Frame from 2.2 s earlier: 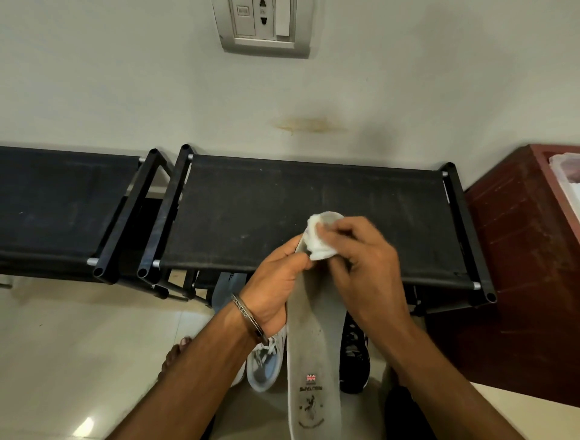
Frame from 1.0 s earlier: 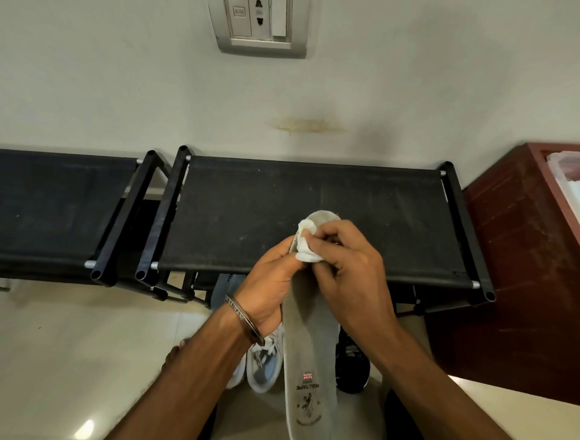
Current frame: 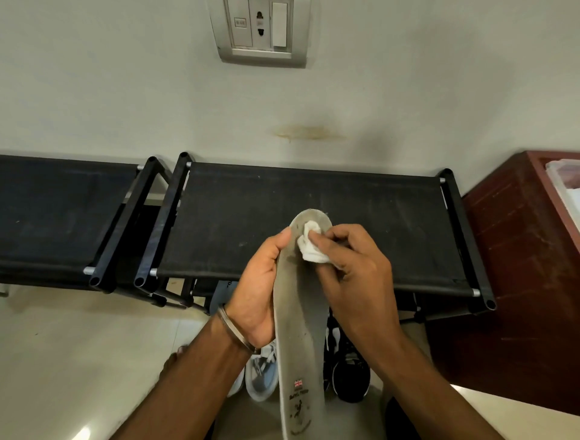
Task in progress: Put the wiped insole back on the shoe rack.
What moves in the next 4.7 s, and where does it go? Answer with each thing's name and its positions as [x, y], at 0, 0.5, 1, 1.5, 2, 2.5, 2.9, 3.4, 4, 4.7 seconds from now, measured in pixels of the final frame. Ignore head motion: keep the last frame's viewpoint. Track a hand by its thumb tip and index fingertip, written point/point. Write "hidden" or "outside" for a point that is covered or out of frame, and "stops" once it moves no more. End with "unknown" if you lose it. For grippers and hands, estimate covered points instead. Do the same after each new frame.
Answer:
grey insole with flag logo: [300, 327] [298, 332] [293, 328] [292, 327] [288, 326] [288, 324] [301, 333] [302, 335] [292, 328] [291, 326]
crumpled white wipe: [311, 243] [316, 239] [309, 242] [312, 246] [330, 241] [320, 247] [331, 237] [321, 241] [291, 260] [327, 241]
left hand: [293, 233]/[336, 240] [293, 233]/[336, 240] [284, 229]/[330, 238] [281, 229]/[326, 238] [276, 228]/[322, 235] [280, 227]/[326, 238] [294, 236]/[336, 243] [291, 235]/[334, 243] [278, 229]/[324, 240] [277, 229]/[322, 237]
right hand: [316, 250]/[312, 231] [317, 248]/[314, 228] [313, 249]/[309, 230] [319, 251]/[317, 237] [333, 247]/[327, 238] [325, 253]/[320, 242] [332, 239]/[331, 229] [321, 246]/[319, 235] [291, 265]/[285, 250] [328, 248]/[322, 242]

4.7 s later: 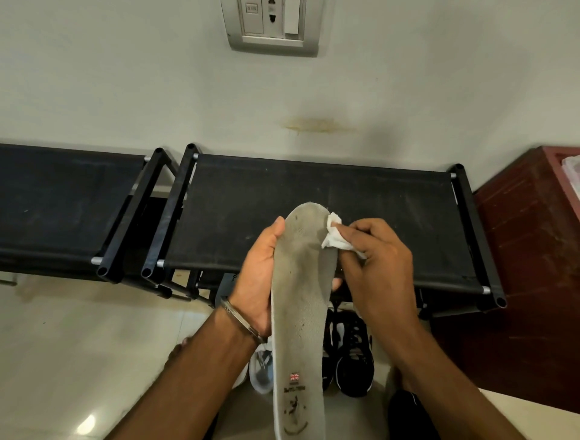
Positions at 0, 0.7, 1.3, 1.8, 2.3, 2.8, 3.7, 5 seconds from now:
grey insole with flag logo: [299, 319] [299, 316] [305, 295] [305, 298] [306, 293] [308, 294] [305, 297] [286, 283]
crumpled white wipe: [336, 235] [369, 224] [376, 219] [316, 240] [347, 230] [330, 234] [335, 228] [319, 260]
left hand: [286, 221]/[331, 230] [290, 223]/[340, 239] [302, 227]/[341, 238] [303, 229]/[343, 236] [298, 226]/[340, 236] [303, 228]/[343, 237] [297, 225]/[346, 239] [277, 219]/[320, 231]
right hand: [337, 241]/[331, 235] [361, 221]/[356, 213] [370, 217]/[371, 207] [327, 242]/[318, 225] [349, 231]/[342, 230] [323, 239]/[316, 230] [337, 235]/[329, 213] [331, 264]/[315, 246]

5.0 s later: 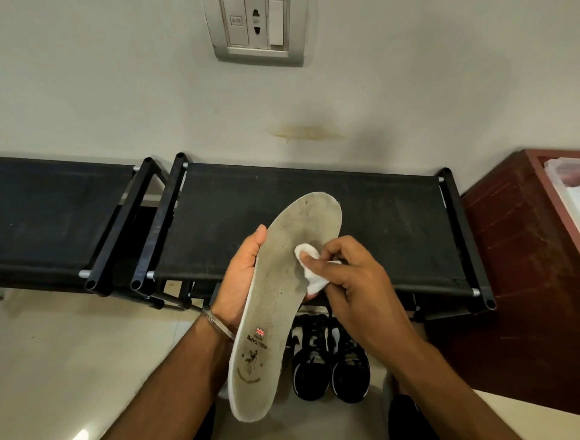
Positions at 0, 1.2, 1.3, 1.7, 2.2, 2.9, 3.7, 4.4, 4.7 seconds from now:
grey insole with flag logo: [277, 292] [273, 291] [279, 293] [299, 300] [296, 302] [302, 307] [298, 307] [285, 292] [281, 295]
crumpled white wipe: [310, 268] [323, 254] [334, 248] [332, 242] [299, 254] [315, 246] [308, 250] [309, 254] [279, 271]
left hand: [267, 228]/[310, 238] [265, 226]/[306, 236] [269, 228]/[309, 236] [290, 233]/[333, 246] [288, 235]/[331, 244] [293, 238]/[333, 247] [294, 237]/[337, 250] [272, 229]/[317, 240] [271, 228]/[317, 239]
right hand: [322, 272]/[306, 254] [340, 255]/[324, 235] [343, 252]/[330, 233] [340, 243]/[329, 238] [302, 253]/[292, 248] [323, 243]/[312, 226] [314, 248]/[303, 239] [326, 255]/[312, 246] [294, 271]/[274, 262]

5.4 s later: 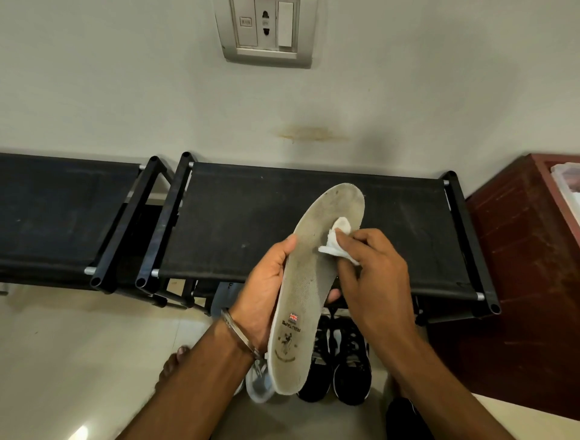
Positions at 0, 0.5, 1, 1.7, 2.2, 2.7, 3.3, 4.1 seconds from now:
grey insole with flag logo: [311, 278] [297, 286] [301, 281] [292, 259] [293, 256] [292, 258] [305, 273] [317, 262]
crumpled white wipe: [338, 241] [294, 259] [301, 255] [288, 276] [294, 283] [295, 268] [319, 250] [351, 230]
left hand: [298, 239]/[333, 244] [292, 235]/[332, 244] [288, 233]/[329, 243] [275, 226]/[318, 237] [273, 226]/[318, 237] [273, 228]/[316, 236] [286, 233]/[326, 244] [298, 238]/[337, 248]
right hand: [330, 254]/[324, 234] [297, 275]/[284, 251] [317, 262]/[304, 246] [293, 283]/[279, 268] [306, 283]/[291, 269] [300, 273]/[289, 262] [322, 255]/[312, 248] [357, 240]/[352, 221]

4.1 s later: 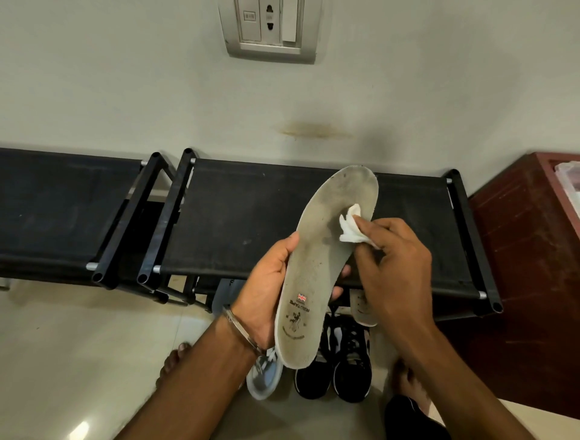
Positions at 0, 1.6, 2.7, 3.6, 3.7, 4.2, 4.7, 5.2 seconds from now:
grey insole with flag logo: [319, 259] [309, 258] [298, 246] [299, 246] [298, 245] [301, 236] [297, 231] [291, 230]
crumpled white wipe: [353, 228] [324, 241] [304, 261] [324, 247] [324, 247] [286, 261] [301, 256] [286, 269]
left hand: [301, 235]/[339, 245] [290, 234]/[327, 242] [280, 227]/[321, 235] [279, 223]/[319, 237] [286, 226]/[321, 237] [278, 225]/[324, 236] [275, 222]/[321, 230] [267, 219]/[316, 227]
right hand: [359, 238]/[355, 218] [336, 253]/[324, 240] [323, 267]/[309, 246] [342, 260]/[325, 235] [337, 260]/[323, 236] [298, 280]/[286, 251] [312, 271]/[298, 243] [297, 278]/[280, 259]

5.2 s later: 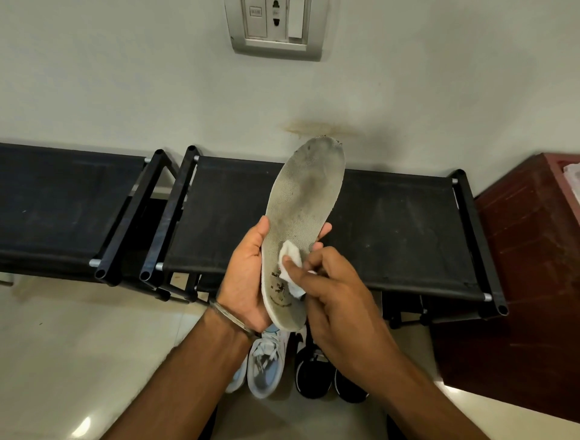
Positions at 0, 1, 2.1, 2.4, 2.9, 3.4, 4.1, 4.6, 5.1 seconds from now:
grey insole with flag logo: [295, 229] [313, 225] [299, 210] [302, 209] [331, 224] [322, 223] [315, 224] [295, 213] [290, 211]
crumpled white wipe: [290, 269] [318, 250] [298, 268] [309, 266] [312, 245] [295, 263] [289, 265] [276, 289] [280, 293]
left hand: [271, 217]/[321, 226] [291, 232]/[326, 232] [271, 220]/[311, 223] [273, 222]/[314, 223] [299, 229]/[335, 236] [290, 227]/[331, 240] [283, 225]/[323, 234] [263, 218]/[310, 228] [260, 216]/[307, 224]
right hand: [301, 277]/[283, 258] [334, 268]/[318, 247] [303, 282]/[284, 264] [319, 277]/[303, 253] [312, 262]/[305, 242] [303, 271]/[292, 246] [291, 282]/[279, 260] [284, 304]/[267, 285] [292, 298]/[281, 281]

